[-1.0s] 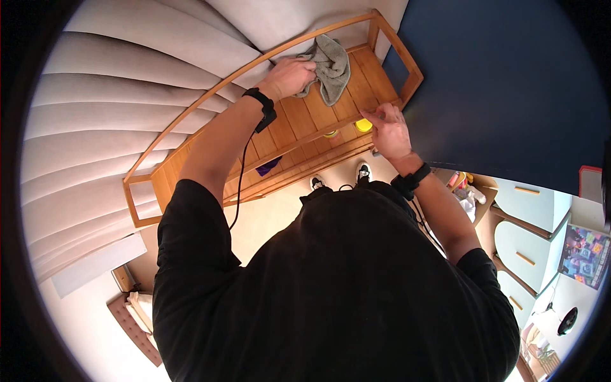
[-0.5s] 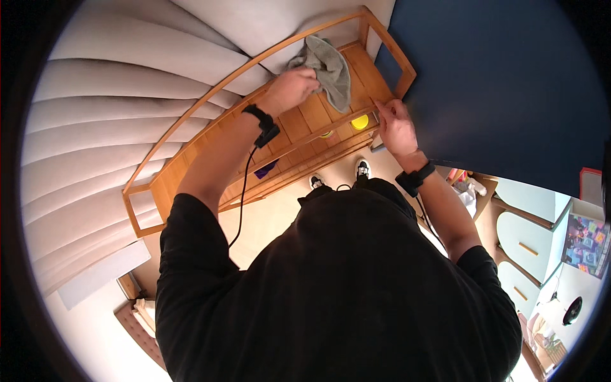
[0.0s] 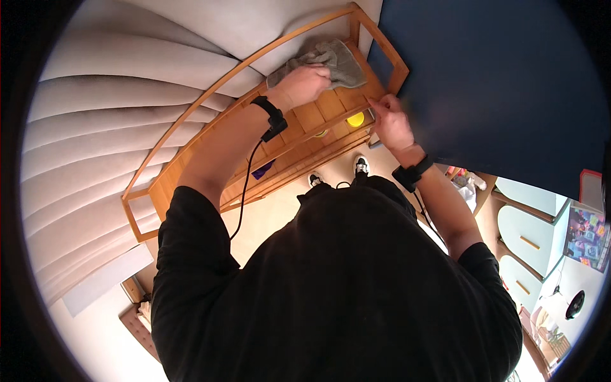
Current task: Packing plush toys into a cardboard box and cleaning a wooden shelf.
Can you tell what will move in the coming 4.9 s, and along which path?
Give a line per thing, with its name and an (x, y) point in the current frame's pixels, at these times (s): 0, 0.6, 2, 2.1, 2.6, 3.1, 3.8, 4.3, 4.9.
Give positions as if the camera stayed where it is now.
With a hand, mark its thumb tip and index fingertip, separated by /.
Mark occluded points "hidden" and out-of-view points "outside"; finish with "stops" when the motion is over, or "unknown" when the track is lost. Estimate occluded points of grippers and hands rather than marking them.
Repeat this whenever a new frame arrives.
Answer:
gray-green cleaning cloth: (329, 62) (327, 68) (347, 100) (338, 104) (354, 9) (225, 91) (139, 184) (133, 188) (175, 222)
left hand: (322, 87)/(324, 86) (350, 105)/(354, 102) (346, 119)/(350, 107) (334, 92)/(330, 79) (345, 19)/(350, 4) (215, 102)/(214, 81) (131, 190)/(129, 177) (142, 201)/(130, 200) (178, 223)/(170, 221)
right hand: (377, 114)/(368, 100) (377, 115)/(368, 104) (386, 128)/(399, 106) (382, 122)/(400, 101) (342, 116)/(338, 91) (353, 110)/(347, 91) (373, 95)/(368, 79) (377, 92)/(370, 77) (349, 108)/(335, 92)

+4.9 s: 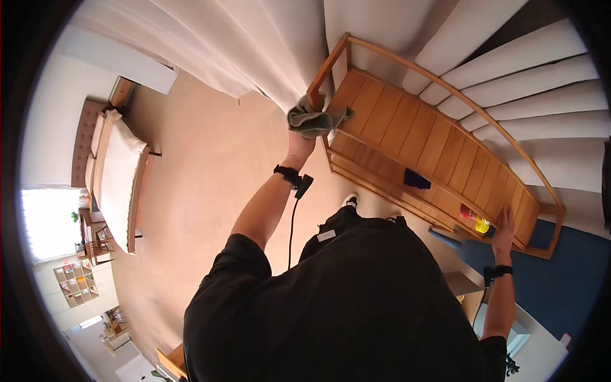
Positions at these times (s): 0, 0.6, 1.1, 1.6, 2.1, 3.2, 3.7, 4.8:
gray-green cleaning cloth: (314, 120) (337, 147) (454, 192) (514, 239) (531, 233) (516, 196) (374, 110) (333, 128)
left hand: (315, 124)/(312, 113) (325, 161)/(326, 146) (442, 194)/(458, 187) (508, 236)/(518, 231) (522, 241)/(531, 229) (510, 189)/(517, 185) (365, 119)/(365, 110) (320, 141)/(325, 129)
right hand: (502, 225)/(506, 209) (483, 225)/(487, 212) (442, 289)/(453, 282) (471, 273)/(476, 266) (468, 288)/(470, 282) (455, 294)/(460, 288) (445, 304)/(449, 299) (414, 315)/(423, 310)

